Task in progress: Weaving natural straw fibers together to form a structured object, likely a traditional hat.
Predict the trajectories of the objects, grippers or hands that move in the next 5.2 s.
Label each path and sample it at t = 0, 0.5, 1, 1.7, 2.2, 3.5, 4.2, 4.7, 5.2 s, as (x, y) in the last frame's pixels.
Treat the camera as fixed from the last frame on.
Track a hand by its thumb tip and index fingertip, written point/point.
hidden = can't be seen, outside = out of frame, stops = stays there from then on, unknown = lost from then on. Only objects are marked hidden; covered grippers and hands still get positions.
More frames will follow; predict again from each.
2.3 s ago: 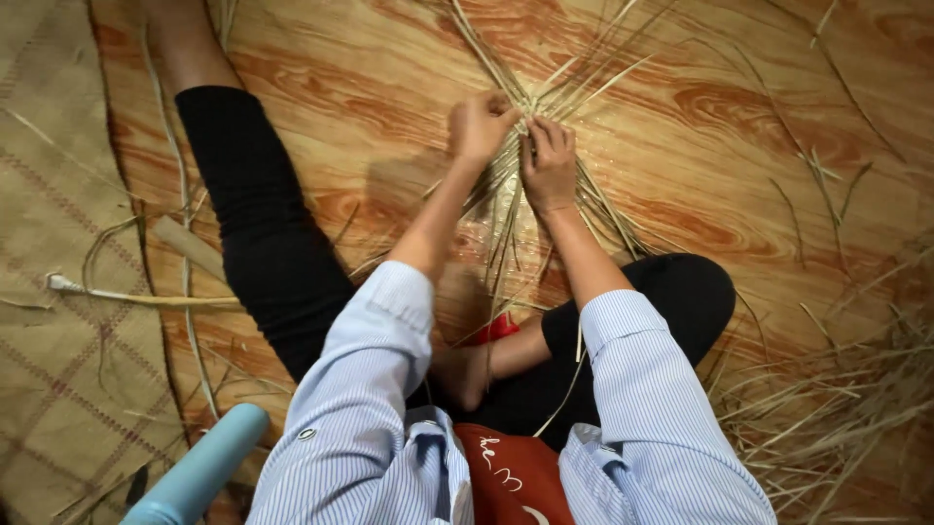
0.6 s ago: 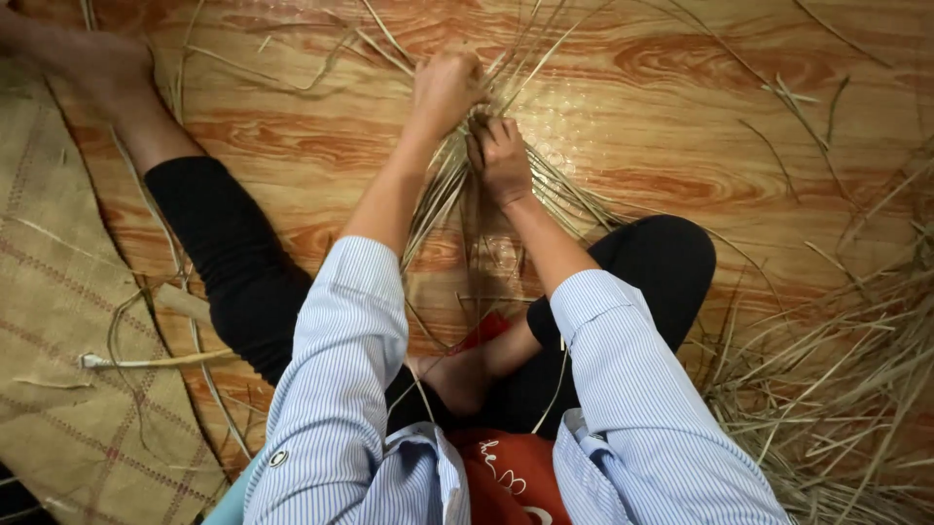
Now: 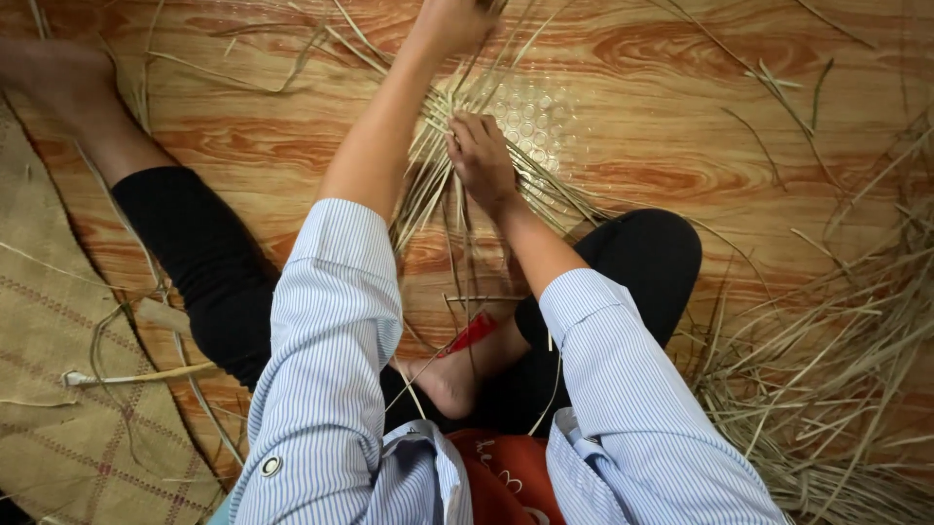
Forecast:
left hand: (495, 44)/(484, 29) (469, 97)/(460, 69) (473, 139)/(451, 95) (453, 164)/(451, 124) (434, 166)/(459, 125) (437, 167)/(461, 127) (455, 154)/(454, 118) (447, 160)/(456, 122) (439, 160)/(450, 124)
right hand: (448, 136)/(449, 122) (449, 126)/(447, 100) (448, 146)/(447, 125) (473, 107)/(463, 100) (471, 122)/(463, 116) (472, 112)/(443, 99) outside (471, 169)/(502, 126) (489, 175)/(495, 154)

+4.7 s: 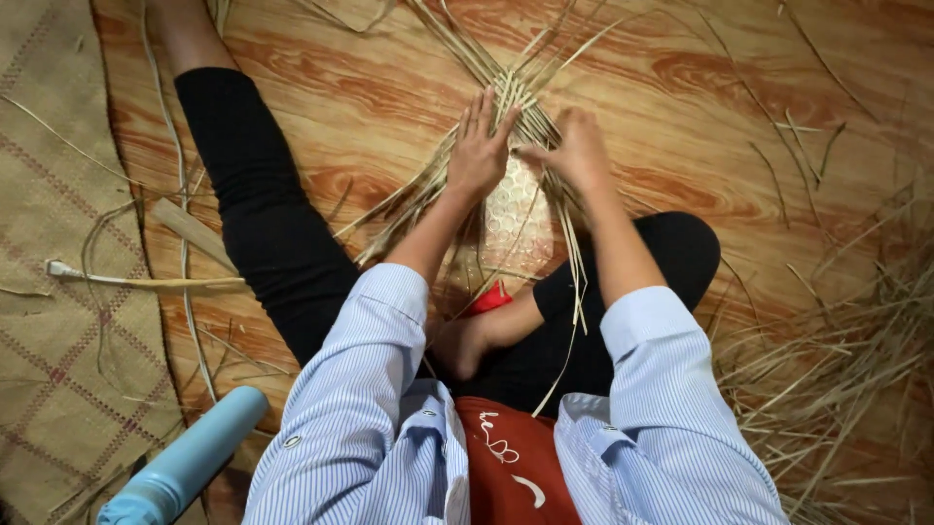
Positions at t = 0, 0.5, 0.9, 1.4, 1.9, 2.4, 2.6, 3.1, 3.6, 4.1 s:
left hand: (498, 136)/(518, 100) (490, 134)/(511, 101) (493, 128)/(505, 96) (495, 130)/(510, 93) (493, 137)/(507, 102) (492, 134)/(513, 99) (492, 135)/(512, 99) (505, 136)/(509, 105) (480, 154)/(479, 138) (488, 236)/(468, 218)
right hand: (523, 148)/(560, 116) (534, 160)/(543, 142) (620, 183)/(620, 178) (672, 205)/(695, 135) (535, 105)/(531, 91) (532, 94)/(529, 97) (534, 89)/(530, 90) (515, 117)/(517, 88) (481, 121)/(512, 90) (480, 129)/(510, 95)

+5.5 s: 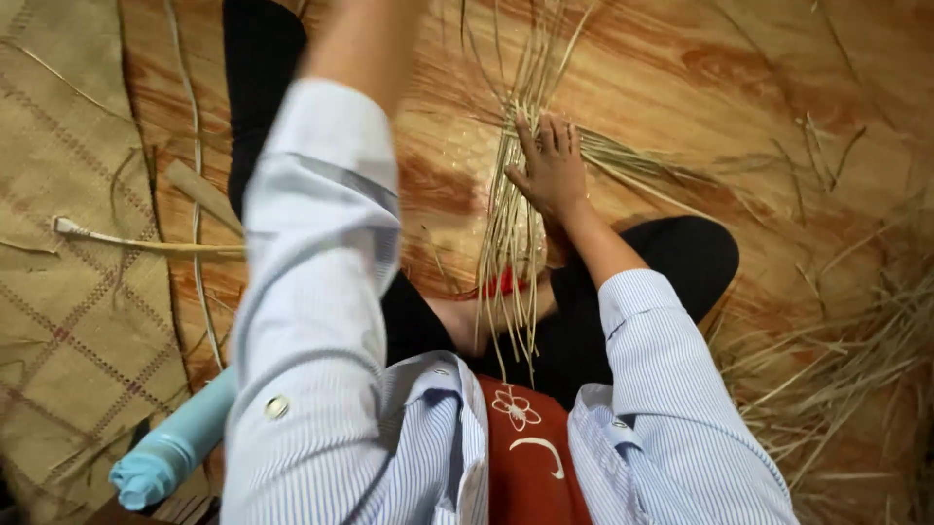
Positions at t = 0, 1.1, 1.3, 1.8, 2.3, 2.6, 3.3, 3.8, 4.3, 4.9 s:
left hand: (501, 63)/(495, 52) (483, 139)/(456, 93) (454, 118)/(414, 77) (547, 161)/(531, 110) (518, 119)/(523, 95) (469, 131)/(512, 95) (505, 126)/(510, 103) (497, 131)/(514, 100) (495, 129)/(507, 107) (500, 125)/(511, 115)
right hand: (505, 171)/(518, 117) (504, 170)/(521, 121) (506, 170)/(523, 121) (519, 168)/(526, 121) (562, 130)/(552, 112) (560, 133)/(551, 118) (549, 153)/(552, 113) (549, 149)/(550, 117) (553, 152)/(552, 121) (553, 157)/(551, 124)

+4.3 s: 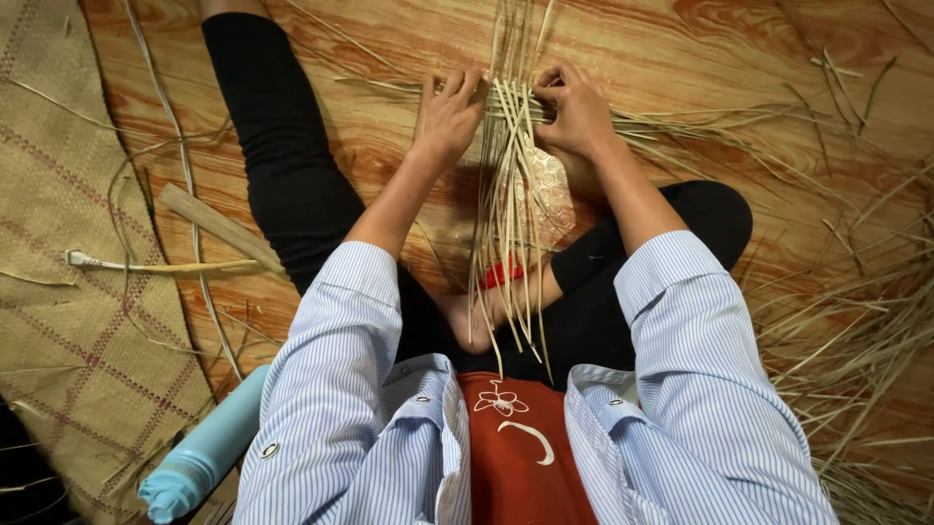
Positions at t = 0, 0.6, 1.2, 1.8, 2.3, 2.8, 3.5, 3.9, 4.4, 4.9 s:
left hand: (472, 108)/(482, 83) (476, 103)/(486, 91) (477, 113)/(490, 81) (455, 88)/(475, 70) (542, 120)/(535, 76) (541, 151)/(528, 105) stops
right hand: (535, 125)/(530, 91) (535, 130)/(529, 95) (537, 119)/(532, 92) (542, 115)/(532, 92) (552, 107)/(533, 93) (551, 101)/(527, 88) (537, 94)/(530, 88) (520, 56)/(518, 49) (524, 41)/(527, 45) (537, 52)/(536, 26)

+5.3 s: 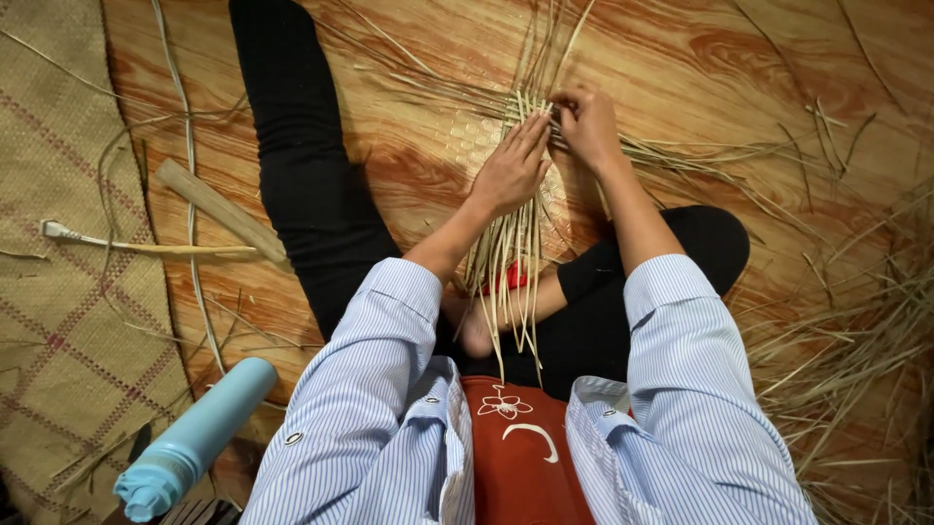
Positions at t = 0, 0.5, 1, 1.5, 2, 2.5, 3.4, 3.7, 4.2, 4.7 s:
left hand: (551, 162)/(548, 122) (532, 121)/(540, 99) (537, 88)/(533, 102) (537, 90)/(545, 85) (541, 85)/(542, 99) (536, 82)/(538, 86) (535, 94)/(554, 87) (542, 96)/(550, 91) stops
right hand: (563, 109)/(548, 99) (563, 105)/(551, 96) (546, 110)/(543, 108) (552, 109)/(545, 112) (551, 100)/(549, 115) (560, 93)/(556, 89) (562, 101)/(562, 101) (564, 103)/(561, 97) (565, 104)/(562, 103) (568, 105)/(581, 85)

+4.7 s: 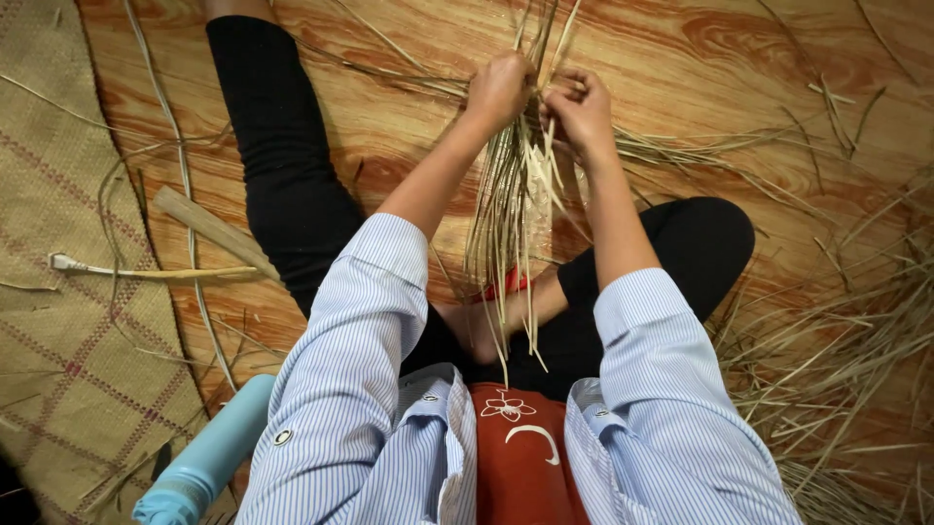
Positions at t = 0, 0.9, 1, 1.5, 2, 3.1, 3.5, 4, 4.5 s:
left hand: (522, 86)/(528, 82) (525, 82)/(529, 82) (525, 81)/(528, 84) (523, 87)/(526, 89) (522, 87)/(525, 88) (521, 89)/(525, 90) (522, 86)/(527, 87) (527, 81)/(531, 86) (530, 87)/(521, 99)
right hand: (548, 97)/(560, 75) (680, 79)/(675, 68) (628, 81)/(622, 71) (539, 105)/(531, 95) (543, 102)/(536, 90) (539, 105)/(536, 91) (536, 100)/(533, 96) (543, 88)/(544, 83) (543, 89)/(546, 89)

